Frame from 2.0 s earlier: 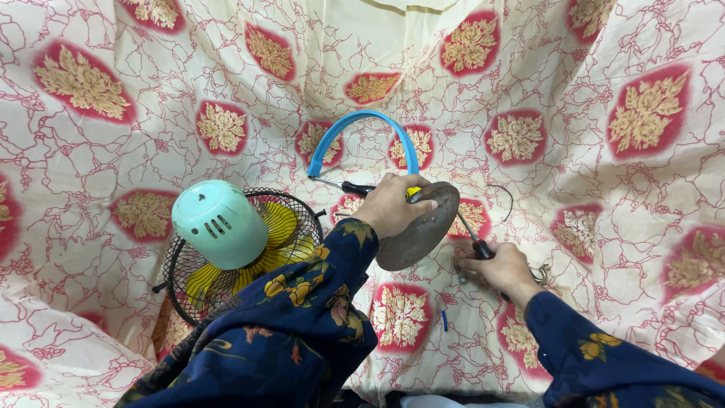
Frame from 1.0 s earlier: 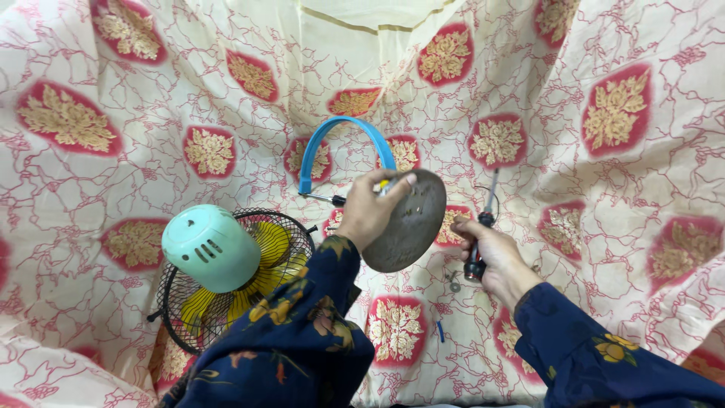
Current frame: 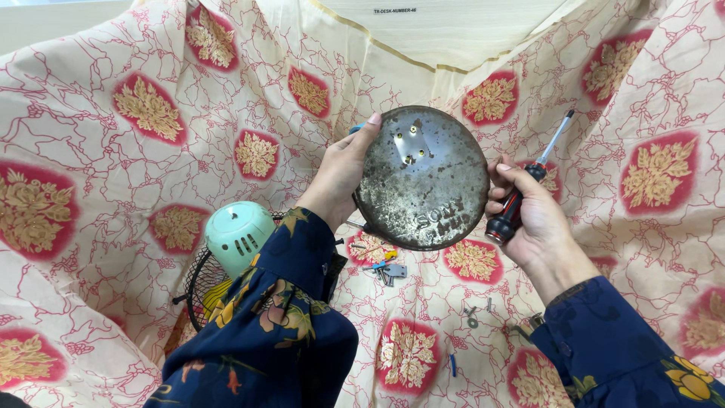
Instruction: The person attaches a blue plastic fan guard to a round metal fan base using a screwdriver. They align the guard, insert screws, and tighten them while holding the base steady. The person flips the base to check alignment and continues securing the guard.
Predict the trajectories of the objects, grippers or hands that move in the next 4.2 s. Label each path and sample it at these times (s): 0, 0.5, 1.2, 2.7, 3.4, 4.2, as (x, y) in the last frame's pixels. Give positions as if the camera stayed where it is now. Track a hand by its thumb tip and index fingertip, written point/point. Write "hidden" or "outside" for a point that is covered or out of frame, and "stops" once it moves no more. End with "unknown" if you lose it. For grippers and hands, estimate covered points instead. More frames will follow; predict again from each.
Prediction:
round metal fan base: (420, 178) (435, 185) (443, 198) (444, 198) (448, 178) (429, 195)
curved blue plastic fan guard: (356, 129) (372, 130) (385, 130) (382, 129) (372, 126) (354, 119)
red and black screwdriver: (534, 175) (514, 140) (475, 137) (467, 149) (519, 153) (495, 198)
left hand: (373, 118)/(390, 134) (395, 122)/(405, 137) (414, 131)/(429, 149) (415, 130)/(428, 146) (403, 125)/(405, 135) (409, 145)/(406, 155)
right hand: (503, 167)/(502, 165) (473, 156)/(475, 151) (448, 154)/(450, 151) (437, 161)/(447, 149) (548, 194)/(539, 148) (519, 217)/(509, 194)

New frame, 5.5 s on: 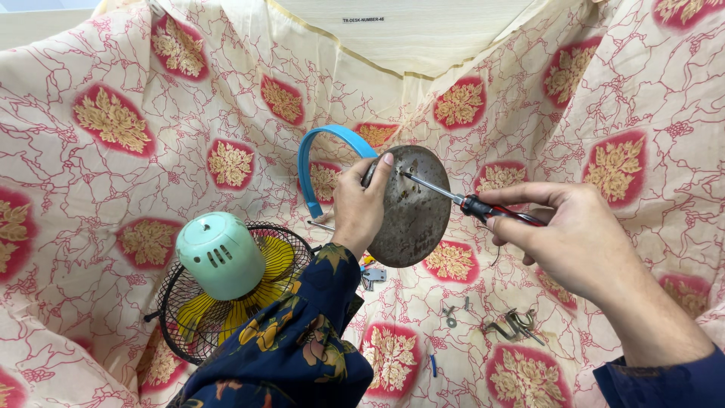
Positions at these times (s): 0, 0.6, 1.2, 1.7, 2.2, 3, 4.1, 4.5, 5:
round metal fan base: (408, 206) (399, 209) (397, 209) (397, 209) (395, 207) (390, 210) stops
curved blue plastic fan guard: (331, 129) (317, 127) (315, 120) (310, 102) (320, 133) (316, 119) (308, 118) (308, 115) (311, 124)
red and black screwdriver: (472, 205) (464, 203) (467, 202) (462, 205) (457, 205) (457, 206) (454, 204) (452, 209) (454, 210)
left hand: (390, 158)/(384, 165) (387, 160)/(379, 168) (389, 161)/(378, 165) (390, 159)/(375, 162) (391, 170)/(377, 169) (388, 176)/(379, 171) stops
right hand: (498, 230)/(489, 206) (494, 218)/(491, 202) (499, 225)/(505, 209) (489, 237)/(498, 211) (490, 215)/(491, 215) (486, 213)/(489, 208) (483, 221)/(489, 216) (471, 241)/(489, 208) (472, 224)/(489, 207)

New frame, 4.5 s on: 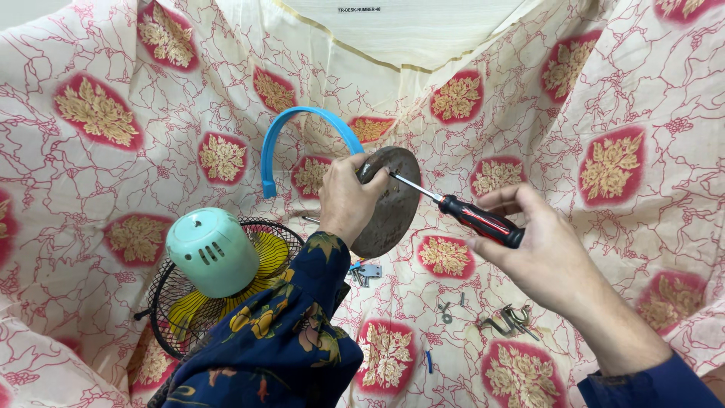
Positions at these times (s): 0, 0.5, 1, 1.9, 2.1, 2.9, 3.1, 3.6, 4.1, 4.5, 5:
round metal fan base: (384, 203) (385, 207) (385, 206) (388, 214) (388, 215) (392, 213) (388, 222) (381, 224) (382, 237) (378, 241) (380, 247)
curved blue plastic fan guard: (307, 110) (309, 119) (310, 112) (315, 127) (312, 129) (316, 135) (313, 139) (302, 144) (303, 153) (299, 143) (305, 153)
red and black screwdriver: (450, 205) (452, 207) (450, 208) (451, 213) (449, 213) (451, 213) (453, 214) (440, 242) (468, 208) (442, 198) (442, 190)
left hand: (385, 171)/(374, 165) (386, 172)/(376, 168) (388, 170)/(373, 176) (388, 176)/(374, 177) (388, 175)/(372, 173) (385, 173)/(376, 174) (388, 183)/(378, 183) (380, 187)/(373, 185) (379, 204)/(370, 196) (381, 221)/(368, 204) (382, 225)/(368, 209)
right hand: (468, 237)/(486, 204) (469, 221)/(487, 204) (482, 210)/(481, 222) (463, 227)/(480, 215) (463, 239)/(481, 214) (465, 239)/(486, 217) (474, 219)/(482, 220) (473, 244)/(464, 270) (439, 229)/(452, 232) (411, 219)/(429, 213) (408, 217)/(429, 208)

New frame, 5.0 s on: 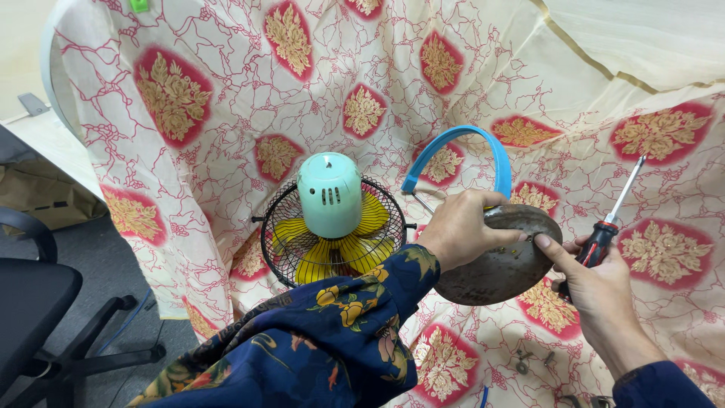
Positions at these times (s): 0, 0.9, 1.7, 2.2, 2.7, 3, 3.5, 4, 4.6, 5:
round metal fan base: (498, 256) (494, 264) (498, 269) (496, 270) (498, 269) (503, 271) (518, 263) (521, 260) (517, 261) (512, 258)
curved blue plastic fan guard: (473, 129) (476, 137) (481, 137) (481, 138) (482, 136) (484, 137) (494, 134) (500, 131) (497, 134) (491, 129)
red and black screwdriver: (604, 232) (582, 237) (583, 241) (583, 245) (587, 238) (586, 249) (622, 315) (621, 320) (604, 319) (588, 319)
left hand: (521, 239)/(508, 213) (518, 252)/(502, 223) (517, 262)/(505, 221) (517, 265)/(505, 226) (518, 264)/(510, 231) (522, 265)/(514, 227) (539, 250)/(525, 219) (541, 248)/(530, 217) (543, 251)/(531, 217) (537, 250)/(531, 215)
right hand: (546, 242)/(573, 243) (530, 255)/(557, 257) (533, 261)/(558, 258) (535, 265)/(557, 261) (564, 252)/(572, 246) (596, 284)/(604, 254) (644, 347)/(643, 320) (639, 347)/(636, 329) (616, 340)/(618, 326) (591, 356)/(603, 335)

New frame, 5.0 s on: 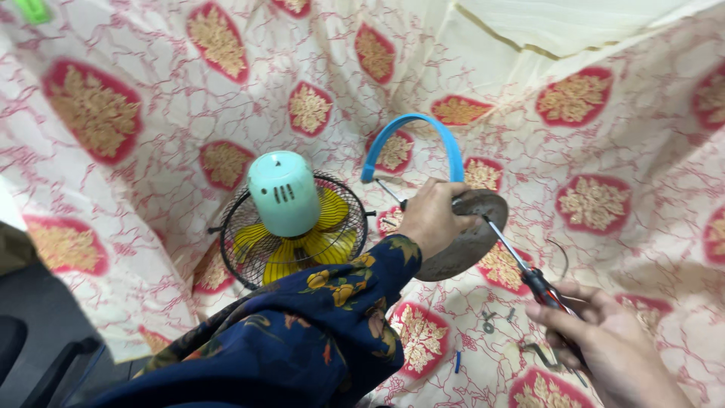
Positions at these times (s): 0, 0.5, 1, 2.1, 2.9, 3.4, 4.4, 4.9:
round metal fan base: (459, 236) (453, 228) (456, 231) (458, 230) (464, 225) (462, 236) (462, 271) (495, 280)
curved blue plastic fan guard: (419, 117) (408, 104) (410, 115) (415, 111) (425, 109) (426, 117) (420, 133) (518, 91)
red and black screwdriver: (534, 279) (529, 272) (536, 263) (537, 263) (548, 258) (531, 282) (523, 237) (581, 275)
left hand: (478, 224)/(469, 192) (468, 220)/(461, 189) (474, 217)/(463, 191) (473, 219)/(468, 190) (488, 204)/(481, 184) (471, 225)/(470, 197) (469, 221)/(462, 228) (531, 244)/(516, 231)
right hand: (540, 311)/(548, 290) (555, 279)/(541, 291) (554, 281)/(554, 275) (538, 284)/(551, 267) (559, 272)/(557, 263) (534, 293)/(536, 316) (497, 232)/(494, 240) (555, 274)/(551, 273)

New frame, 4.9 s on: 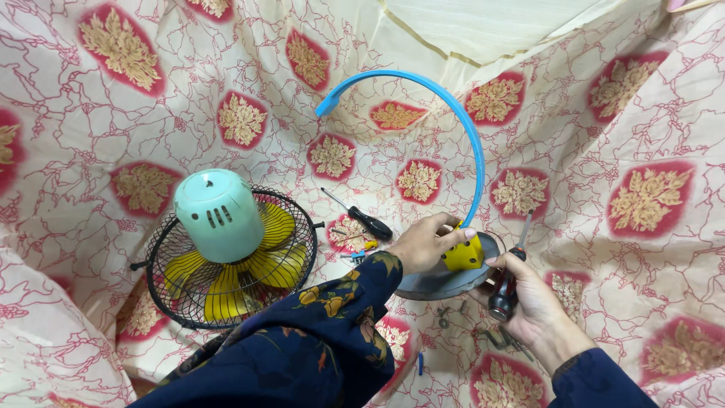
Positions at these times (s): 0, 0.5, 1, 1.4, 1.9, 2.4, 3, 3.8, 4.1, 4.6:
round metal fan base: (444, 272) (445, 267) (468, 263) (461, 267) (455, 258) (455, 270) (467, 301) (463, 325) (424, 309) (420, 291)
curved blue plastic fan guard: (444, 94) (486, 69) (630, 54) (569, 68) (542, 62) (506, 104) (576, 92) (518, 161) (555, 152) (589, 207)
red and black screwdriver: (515, 257) (515, 264) (530, 256) (529, 249) (524, 239) (527, 260) (539, 269) (536, 305) (549, 289) (527, 246)
left hand: (471, 235)/(457, 224) (480, 231)/(456, 221) (471, 251)/(468, 217) (472, 253)/(454, 223) (478, 237)/(467, 210) (477, 253)/(467, 235) (492, 283)/(480, 250) (482, 318)/(472, 285) (456, 314)/(452, 277) (431, 295)/(444, 256)
right hand: (494, 259)/(491, 259) (498, 254)/(497, 258) (519, 256)/(515, 256) (513, 257)/(512, 259) (509, 244)/(509, 247) (507, 257)/(506, 266) (514, 280)/(511, 279) (510, 313)/(511, 314) (520, 284)/(522, 290) (498, 237)/(496, 240)

